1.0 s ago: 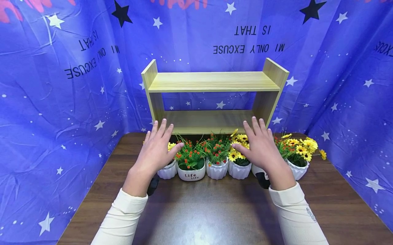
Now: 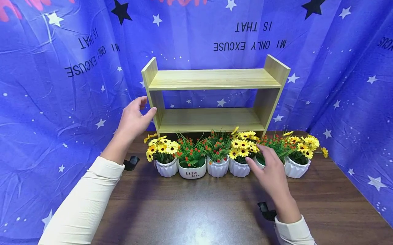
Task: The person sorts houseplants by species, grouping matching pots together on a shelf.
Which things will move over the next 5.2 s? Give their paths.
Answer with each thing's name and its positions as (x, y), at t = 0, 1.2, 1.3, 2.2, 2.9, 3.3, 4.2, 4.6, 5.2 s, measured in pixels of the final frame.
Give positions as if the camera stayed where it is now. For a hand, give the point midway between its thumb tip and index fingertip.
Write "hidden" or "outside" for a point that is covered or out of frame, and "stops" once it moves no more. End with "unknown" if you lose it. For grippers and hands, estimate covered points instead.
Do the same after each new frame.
yellow daisies in white ribbed pot: (241, 160) (241, 160) (241, 160) (241, 160) (241, 159) (241, 159) (243, 159) (246, 155) (257, 136)
right hand: (253, 152) (248, 164) (248, 163) (245, 165) (244, 161) (243, 161) (246, 162) (251, 159) (263, 139)

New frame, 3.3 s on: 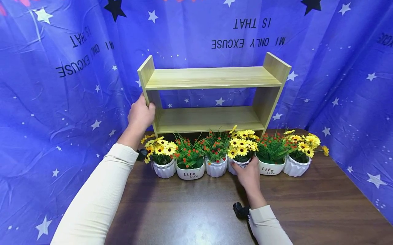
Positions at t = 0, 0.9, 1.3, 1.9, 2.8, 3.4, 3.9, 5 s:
yellow daisies in white ribbed pot: (241, 159) (243, 159) (246, 155) (258, 136) (268, 67) (259, 57) (255, 54) (253, 51)
right hand: (243, 161) (246, 162) (251, 158) (264, 139) (270, 73) (263, 61) (260, 58) (262, 57)

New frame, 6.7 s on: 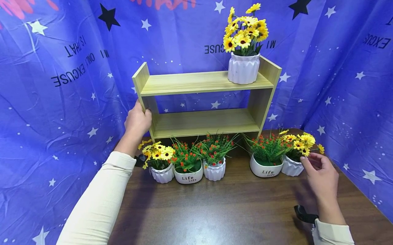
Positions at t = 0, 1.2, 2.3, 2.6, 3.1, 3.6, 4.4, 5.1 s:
yellow daisies in white ribbed pot: (295, 157) (297, 157) (298, 156) (300, 156) (317, 134) (297, 94) (223, 66) (208, 61)
right hand: (308, 156) (300, 160) (300, 160) (304, 159) (319, 138) (299, 97) (224, 70) (210, 68)

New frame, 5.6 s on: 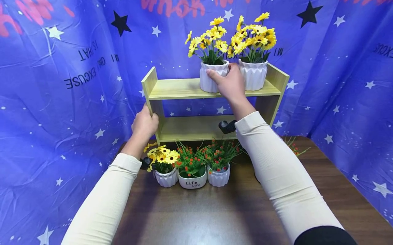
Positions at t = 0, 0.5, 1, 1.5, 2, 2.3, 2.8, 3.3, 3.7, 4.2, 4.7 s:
orange-flowered plant in oval 'Life' pot: (192, 171) (192, 171) (192, 171) (192, 171) (192, 171) (192, 171) (194, 171) (194, 165) (196, 161) (196, 160) (192, 163)
right hand: (217, 66) (224, 84) (216, 129) (183, 162) (166, 185) (165, 191) (170, 186) (172, 179) (172, 174) (170, 171) (169, 171)

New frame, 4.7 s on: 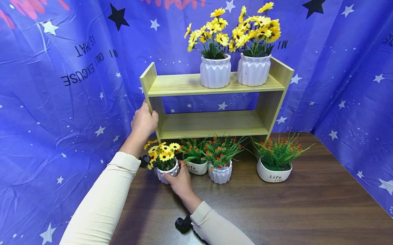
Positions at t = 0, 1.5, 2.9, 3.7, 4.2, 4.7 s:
yellow daisies in white ribbed pot: (165, 165) (165, 166) (187, 144) (185, 85) (177, 73) (173, 63)
right hand: (170, 169) (168, 168) (189, 147) (188, 90) (181, 75) (176, 68)

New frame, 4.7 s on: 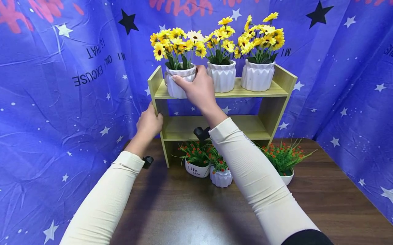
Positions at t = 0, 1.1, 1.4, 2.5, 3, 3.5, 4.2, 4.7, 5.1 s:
orange-flowered plant in oval 'Life' pot: (282, 166) (282, 166) (282, 166) (282, 166) (282, 166) (278, 169) (278, 169) (282, 167) (286, 159)
right hand: (183, 72) (229, 131) (242, 150) (286, 173) (291, 172) (286, 171) (283, 172) (288, 170) (291, 163)

